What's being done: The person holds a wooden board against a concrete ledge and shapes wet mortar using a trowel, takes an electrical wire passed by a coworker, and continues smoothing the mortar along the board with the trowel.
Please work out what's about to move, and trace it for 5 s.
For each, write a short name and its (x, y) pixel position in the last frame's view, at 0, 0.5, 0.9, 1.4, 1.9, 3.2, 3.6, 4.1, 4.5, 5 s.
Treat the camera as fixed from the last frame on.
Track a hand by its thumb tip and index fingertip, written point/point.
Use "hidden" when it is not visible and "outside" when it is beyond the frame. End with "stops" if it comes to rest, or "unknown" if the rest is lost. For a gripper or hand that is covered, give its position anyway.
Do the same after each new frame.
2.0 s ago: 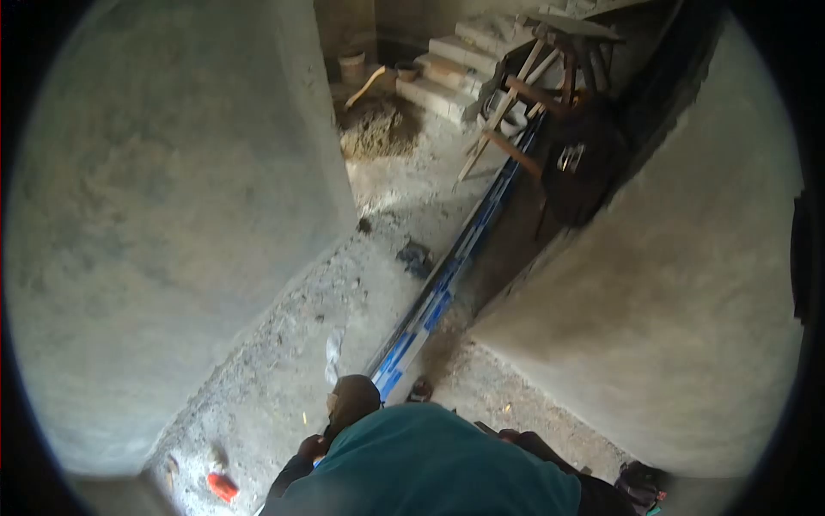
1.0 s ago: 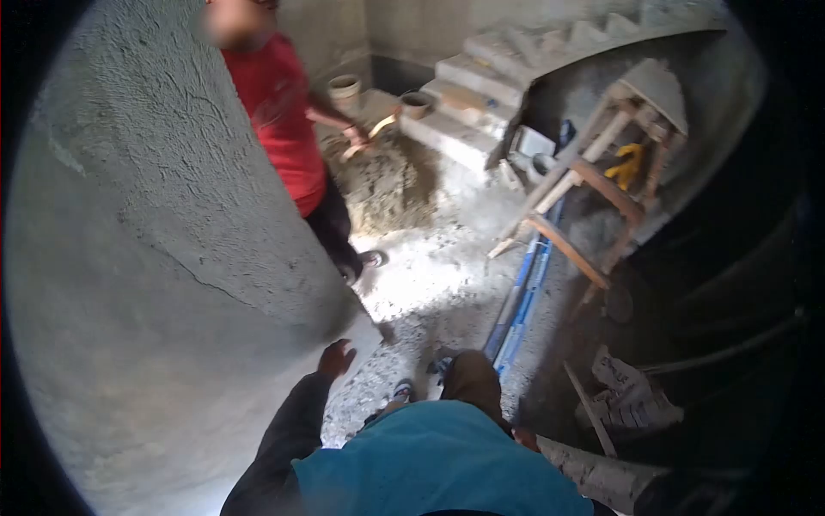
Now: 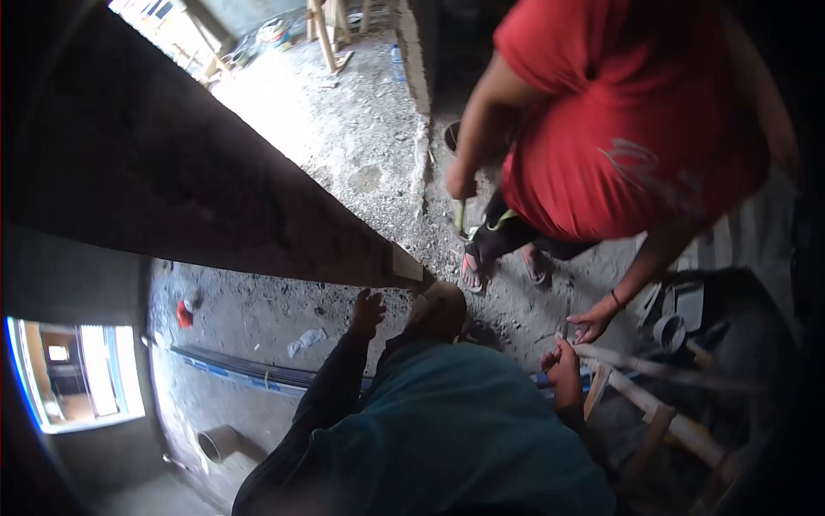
left hand: (373, 293)/(376, 287) (321, 270)/(315, 267) (320, 251)/(316, 252) (335, 227)/(332, 233) (381, 185)/(376, 203) (300, 60)/(301, 66) (365, 44)/(365, 45) (381, 50)/(384, 52) (382, 53)/(382, 54) (370, 65)/(365, 66)
right hand: (559, 334)/(560, 346) (607, 295)/(587, 301) (486, 230)/(492, 233) (424, 190)/(432, 189) (487, 81)/(495, 82) (340, 58)/(356, 55) (351, 42)/(360, 44) (364, 38)/(373, 41) (369, 35)/(378, 37) (352, 42)/(361, 44)

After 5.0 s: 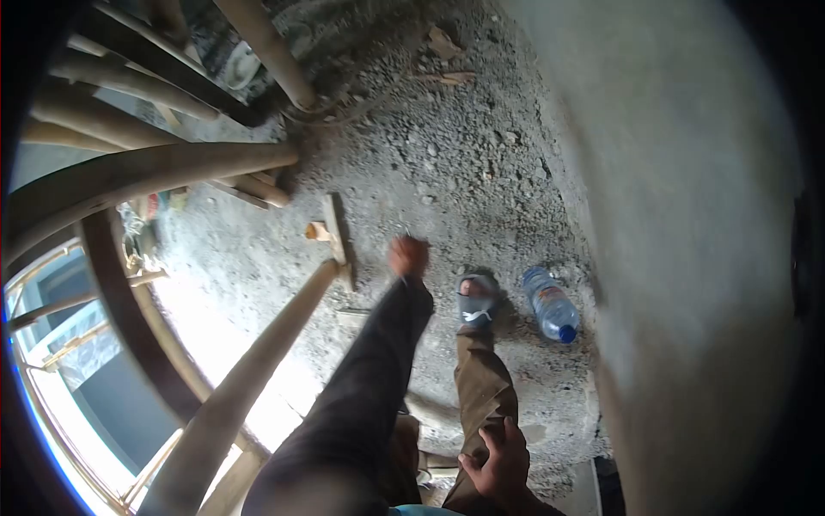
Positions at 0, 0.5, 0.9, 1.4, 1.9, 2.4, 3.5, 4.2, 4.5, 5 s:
small dark metal strip: (407, 233) (379, 349) (348, 476) outside outside outside hidden hidden hidden hidden
left hand: (420, 241)/(407, 242) (365, 509)/(363, 502) outside outside outside outside (301, 511)/(306, 505) outside outside outside
right hand: (465, 457)/(485, 429) (408, 486)/(433, 469) outside outside outside (187, 425)/(189, 419) (171, 406)/(172, 396) (209, 444)/(205, 435) (213, 475)/(213, 469) (204, 467)/(204, 461)

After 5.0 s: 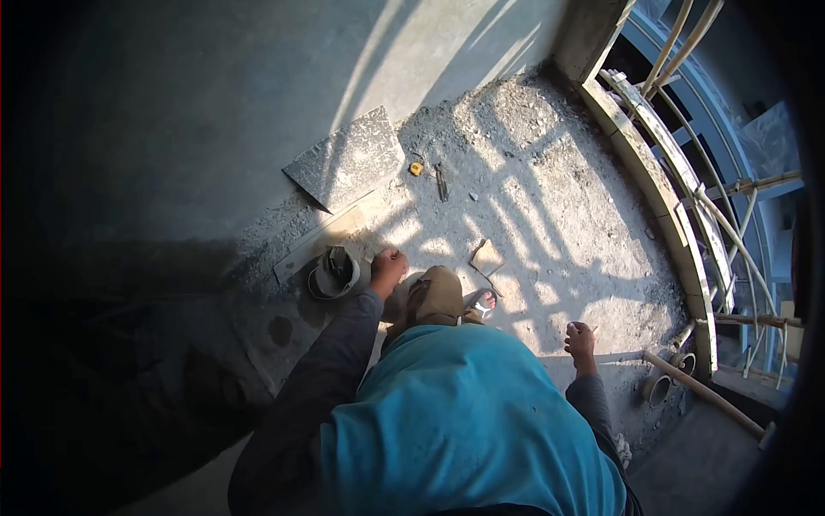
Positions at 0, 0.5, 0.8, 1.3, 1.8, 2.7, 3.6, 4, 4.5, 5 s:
left hand: (404, 249)/(403, 252) (398, 182)/(384, 181) (388, 272)/(384, 271) (375, 221)/(370, 218) (505, 269)/(499, 262) (620, 282)/(612, 280) (684, 274)/(667, 272) (685, 302)/(666, 306) (631, 367)/(613, 372) (602, 369)/(591, 372)
right hand: (569, 320)/(569, 322) (503, 394)/(504, 395) (517, 350)/(517, 353) (490, 372)/(489, 375) (548, 392)/(544, 393) (567, 397)/(564, 399) (709, 314)/(700, 318) (713, 301)/(709, 295) (680, 320)/(676, 311) (644, 319)/(639, 316)

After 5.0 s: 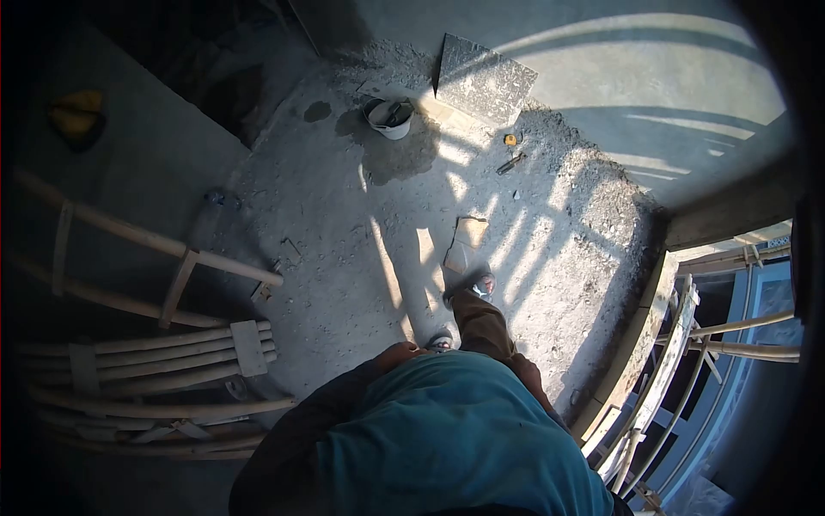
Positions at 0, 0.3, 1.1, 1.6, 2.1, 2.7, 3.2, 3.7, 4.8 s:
steel plastering trowel: (394, 115) (394, 115) (401, 115) (392, 123) (590, 200) (661, 377) (653, 397) (676, 369) (679, 364)
left hand: (427, 349)/(417, 349) (423, 283)/(406, 279) (396, 106)/(395, 117) (393, 120)/(391, 112) (584, 207)/(591, 201) (662, 366)/(668, 367) (658, 325)/(656, 308) (664, 347)/(661, 323) (663, 371)/(651, 350)
right hand: (503, 366)/(503, 362) (505, 299)/(503, 297) (439, 203)/(446, 217) (445, 211)/(442, 225) (596, 268)/(594, 274) (661, 372)/(654, 373) (659, 404)/(654, 412) (682, 381)/(678, 385) (688, 367)/(684, 367)

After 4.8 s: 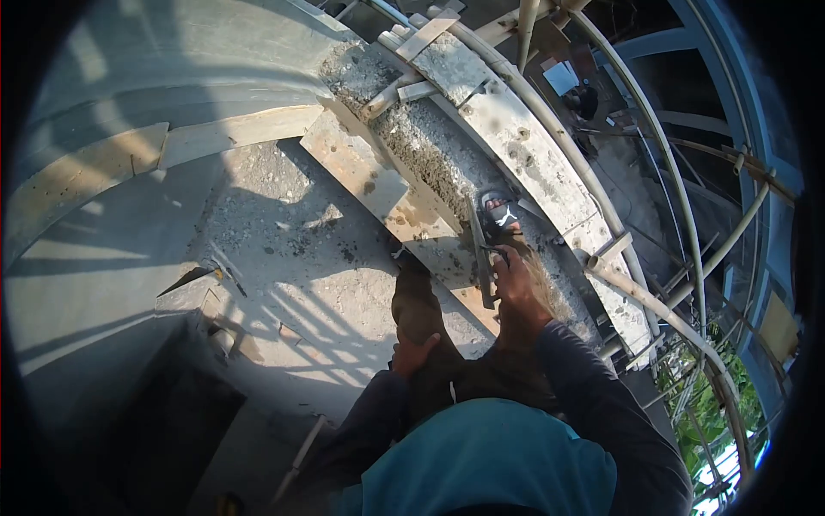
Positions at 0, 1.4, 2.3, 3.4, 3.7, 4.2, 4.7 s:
steel plastering trowel: (482, 254) (489, 267) (487, 271) (473, 248) (483, 264) (470, 247) (459, 233)
left hand: (437, 336)/(400, 323) (450, 342)/(429, 350) (443, 335)/(423, 342) stops
right hand: (497, 255)/(497, 247) (492, 250)/(493, 251) (496, 262)/(496, 262) (482, 242)/(482, 240) (491, 255)/(490, 252) (478, 235)/(478, 235) (469, 227)/(470, 225)

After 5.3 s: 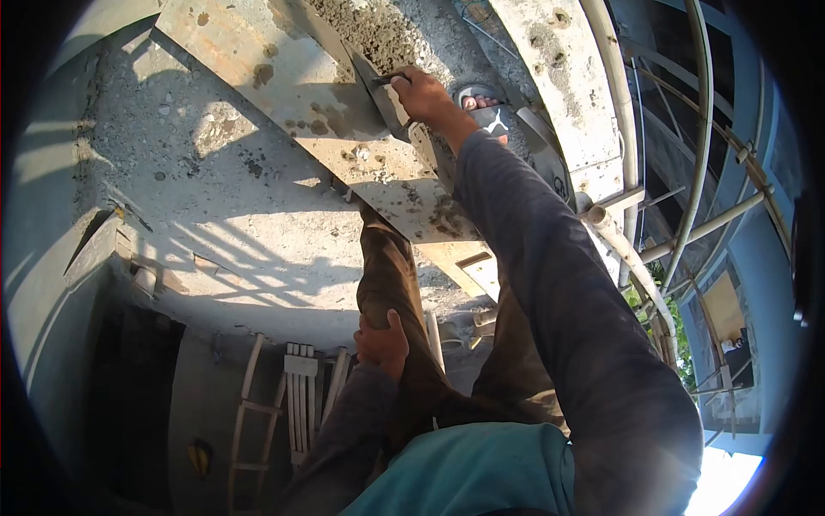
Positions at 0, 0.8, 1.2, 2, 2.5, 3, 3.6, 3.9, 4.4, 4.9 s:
steel plastering trowel: (380, 93) (455, 188) (457, 190) (595, 266) (547, 339) (511, 280) (501, 261) (494, 249) (498, 255) (489, 249)
small dark metal strip: hidden hidden hidden (365, 385) (373, 378) (407, 376) hidden hidden hidden hidden
left hand: (393, 311)/(361, 316) (400, 310)/(366, 315) (403, 309)/(368, 314) (406, 358)/(369, 338) (413, 354)/(380, 340) (440, 338)/(415, 340) stops
right hand: (397, 79)/(397, 76) (470, 182)/(469, 181) (475, 185)/(473, 184) (612, 299)/(618, 264) (560, 355)/(568, 336) (526, 280)/(522, 274) (512, 256)/(509, 253) (506, 243)/(504, 237) (509, 248)/(505, 243) (503, 241)/(499, 235)

